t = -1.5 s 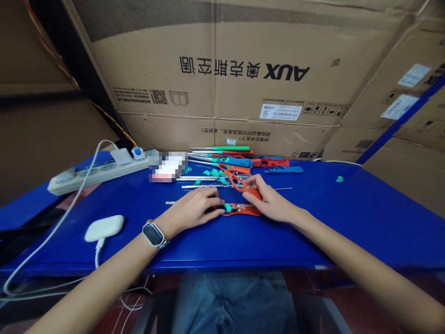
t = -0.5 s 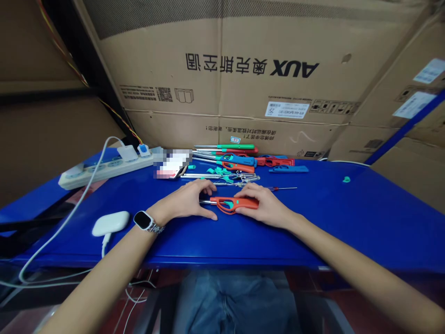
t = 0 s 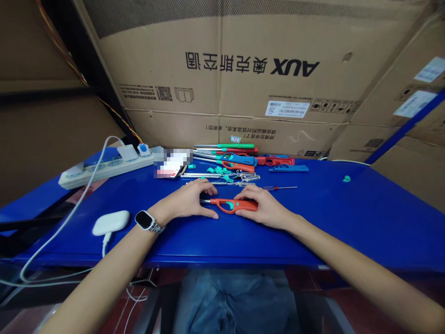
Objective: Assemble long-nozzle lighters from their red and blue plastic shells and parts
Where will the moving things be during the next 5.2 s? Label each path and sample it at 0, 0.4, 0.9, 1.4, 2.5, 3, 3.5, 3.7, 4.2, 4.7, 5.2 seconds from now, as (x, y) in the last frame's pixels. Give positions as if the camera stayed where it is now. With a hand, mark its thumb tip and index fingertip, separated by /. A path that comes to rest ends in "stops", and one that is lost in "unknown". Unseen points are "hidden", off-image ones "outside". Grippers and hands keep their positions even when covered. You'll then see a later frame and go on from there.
red long-nozzle lighter: (232, 206) (232, 206) (233, 206) (235, 206) (224, 174) (197, 174) (205, 165) (211, 170) (213, 181) stops
small green nozzle collar: hidden hidden hidden hidden hidden hidden (220, 161) (250, 159) (258, 162) (252, 164) (252, 164)
left hand: (219, 219)/(218, 196) (224, 216)/(220, 200) (233, 214)/(223, 207) (232, 214)/(226, 202) (226, 151)/(227, 162) (215, 160)/(210, 167) (214, 163)/(215, 165) (218, 170)/(217, 175) (221, 181)/(217, 188) stops
right hand: (237, 212)/(234, 202) (239, 212)/(235, 203) (238, 214)/(236, 203) (240, 208)/(246, 204) (225, 179)/(230, 194) (215, 167)/(215, 168) (220, 162)/(219, 162) (251, 155)/(248, 157) (258, 155)/(252, 160) (254, 156)/(255, 167) (256, 159)/(255, 164)

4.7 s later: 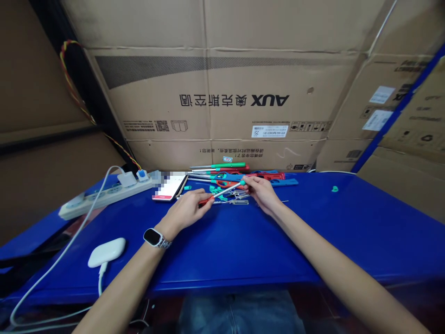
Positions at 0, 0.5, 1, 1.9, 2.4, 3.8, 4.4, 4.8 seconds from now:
red long-nozzle lighter: (207, 199) (209, 199) (216, 202) (214, 184) (219, 188) (229, 214) (222, 218) (222, 218)
small green nozzle collar: (243, 183) (242, 183) (222, 197) (219, 177) (206, 171) hidden (199, 223) (199, 223)
small purple-handled screwdriver: (284, 201) (284, 201) (284, 201) (284, 201) (284, 201) (260, 203) (224, 179) (219, 181)
left hand: (214, 200)/(211, 207) (215, 200)/(213, 206) (223, 206)/(222, 184) (226, 184)/(228, 173) (210, 162)/(216, 173) (237, 216)/(234, 211) (219, 194)/(221, 196) (217, 197)/(218, 198)
right hand: (243, 176)/(246, 185) (244, 179)/(246, 182) (220, 194)/(225, 200) (234, 183)/(232, 185) (228, 190)/(226, 203) (262, 208)/(256, 206) (224, 168)/(229, 168) (219, 177)/(225, 174)

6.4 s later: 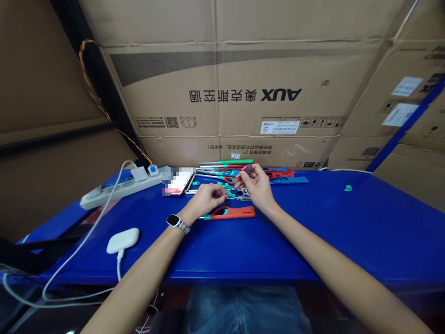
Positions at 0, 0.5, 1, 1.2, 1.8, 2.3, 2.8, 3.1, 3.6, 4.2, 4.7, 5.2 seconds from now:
small purple-handled screwdriver: (243, 174) (247, 179) (256, 183) (255, 183) (252, 181) (256, 185) (254, 187) (252, 188) (252, 188) (247, 188) (251, 187) (250, 185)
left hand: (227, 197)/(226, 199) (239, 204)/(239, 205) (241, 213)/(239, 209) (242, 214)/(239, 210) (242, 192)/(241, 187) (256, 174)/(252, 175) (257, 176)/(252, 172) (254, 175)/(255, 176) (258, 175)/(255, 177) (250, 175)/(258, 176) (254, 176)/(251, 180) (238, 176)/(241, 178)
right hand: (240, 171)/(245, 174) (241, 174)/(245, 177) (250, 178)/(251, 180) (250, 178)/(250, 179) (241, 184)/(250, 186) (241, 183)/(244, 182) (244, 182)/(249, 183) (247, 181)/(244, 180) (241, 185)/(255, 183) (248, 180)/(241, 180) (244, 185)/(245, 181) (244, 183)/(254, 177)

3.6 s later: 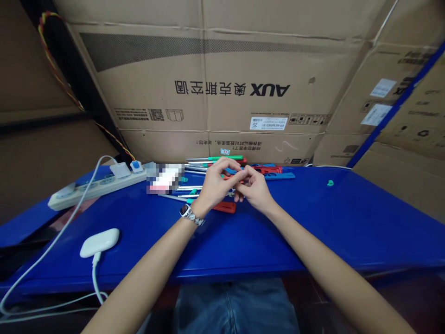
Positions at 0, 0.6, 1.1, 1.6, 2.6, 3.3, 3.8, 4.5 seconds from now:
left hand: (245, 171)/(243, 173) (237, 171)/(246, 171) (241, 171)/(238, 176) (225, 172)/(228, 174) (234, 208)/(231, 203) stops
right hand: (228, 181)/(242, 179) (236, 175)/(229, 176) (231, 181)/(233, 177) (231, 179)/(242, 173) (230, 171)/(234, 175) (227, 171)/(242, 173) (229, 171)/(235, 175) (231, 173)/(237, 176)

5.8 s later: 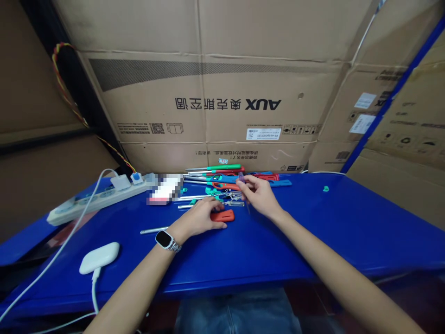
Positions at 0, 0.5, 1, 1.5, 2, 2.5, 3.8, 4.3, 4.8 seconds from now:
red long-nozzle lighter: (217, 217) (231, 217) (233, 173) (225, 172) stops
small purple-handled screwdriver: (244, 190) (256, 200) (264, 213) stops
blue plastic shell half: (280, 184) (280, 184) (280, 184) (280, 184) (280, 184) (272, 181) (224, 215) (216, 222) (216, 222)
blue plastic shell half: hidden hidden hidden hidden hidden (274, 178) (222, 212) (221, 212) (221, 203)
left hand: (227, 226)/(224, 211) (237, 222)/(240, 216) (225, 178)/(231, 166) (213, 184)/(218, 173) (215, 185)/(218, 177) (263, 190)/(262, 182) (220, 217)/(218, 214) (219, 215)/(215, 215) (207, 197)/(200, 207)
right hand: (237, 184)/(235, 186) (246, 201)/(248, 201) (241, 176)/(241, 174) (237, 173)/(235, 170) (246, 173)/(244, 168) (279, 188)/(273, 180) (229, 216)/(225, 212) (229, 213)/(225, 209) (236, 210)/(240, 203)

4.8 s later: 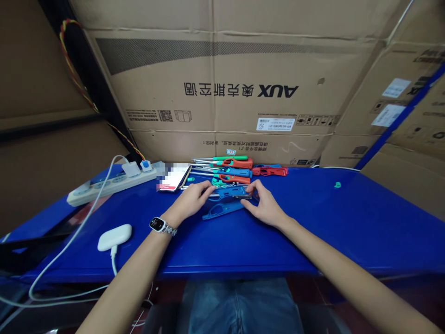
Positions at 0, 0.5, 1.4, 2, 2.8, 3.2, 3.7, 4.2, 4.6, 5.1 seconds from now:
blue plastic shell half: (223, 211) (221, 189) (226, 213) stops
blue plastic shell half: (232, 192) (230, 175) stops
metal nozzle with clear fuel tank: (225, 189) (225, 189) (225, 189) (224, 181) (220, 193) (214, 209) (207, 210) stops
left hand: (215, 186)/(208, 196) (207, 188)/(201, 199) (211, 190)/(214, 190) (216, 181)/(218, 181) (213, 192)/(217, 194) (213, 212)/(211, 213) (222, 215)/(222, 216) (225, 213)/(221, 218) (225, 215)/(222, 218) (229, 221)/(224, 222)
right hand: (244, 200)/(248, 194) (256, 197)/(261, 199) (238, 196)/(241, 194) (248, 181)/(244, 178) (237, 202)/(237, 203) (233, 213)/(233, 215) (232, 214)/(232, 217) (232, 207)/(232, 212) stops

